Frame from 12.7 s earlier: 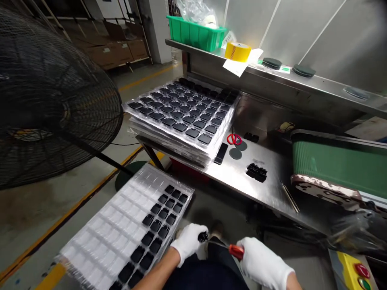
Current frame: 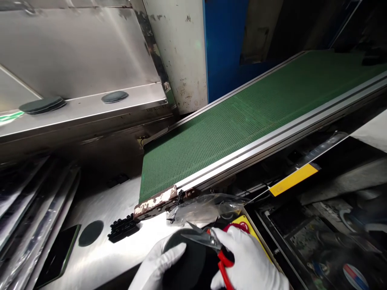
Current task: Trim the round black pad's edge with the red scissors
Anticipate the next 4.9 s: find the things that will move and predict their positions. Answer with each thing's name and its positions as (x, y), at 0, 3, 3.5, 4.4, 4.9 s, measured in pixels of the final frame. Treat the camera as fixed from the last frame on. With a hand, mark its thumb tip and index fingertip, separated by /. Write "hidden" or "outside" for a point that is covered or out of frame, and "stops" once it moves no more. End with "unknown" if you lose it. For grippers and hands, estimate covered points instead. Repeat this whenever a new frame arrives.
right hand: outside/(207, 234) outside/(213, 243) (217, 287)/(211, 244) stops

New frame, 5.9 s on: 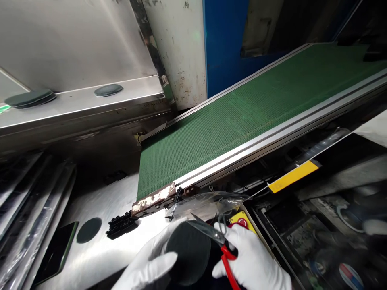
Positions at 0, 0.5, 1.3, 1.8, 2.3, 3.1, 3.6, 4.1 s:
round black pad: (189, 249) (186, 255) (188, 261) (190, 260) (190, 265) (186, 252) (190, 259) (194, 266)
left hand: (182, 245)/(194, 227) (192, 243)/(198, 242) (196, 253)/(195, 269) (197, 254)/(207, 244) (200, 263)/(203, 272) (187, 245)/(196, 233) (195, 246)/(198, 256) (204, 256)/(210, 254)
right hand: (219, 277)/(210, 234) (214, 283)/(208, 234) (211, 283)/(216, 257) outside/(211, 242) outside/(217, 252) (210, 279)/(213, 248) (209, 281)/(211, 241) outside/(218, 249)

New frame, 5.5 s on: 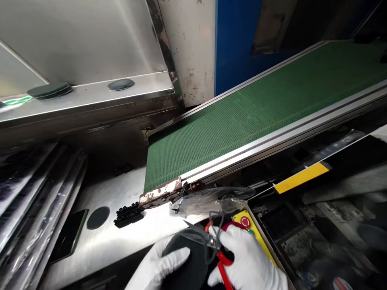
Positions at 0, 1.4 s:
left hand: (192, 250)/(199, 248) (195, 264)/(211, 255)
right hand: (212, 282)/(211, 251) outside/(213, 253)

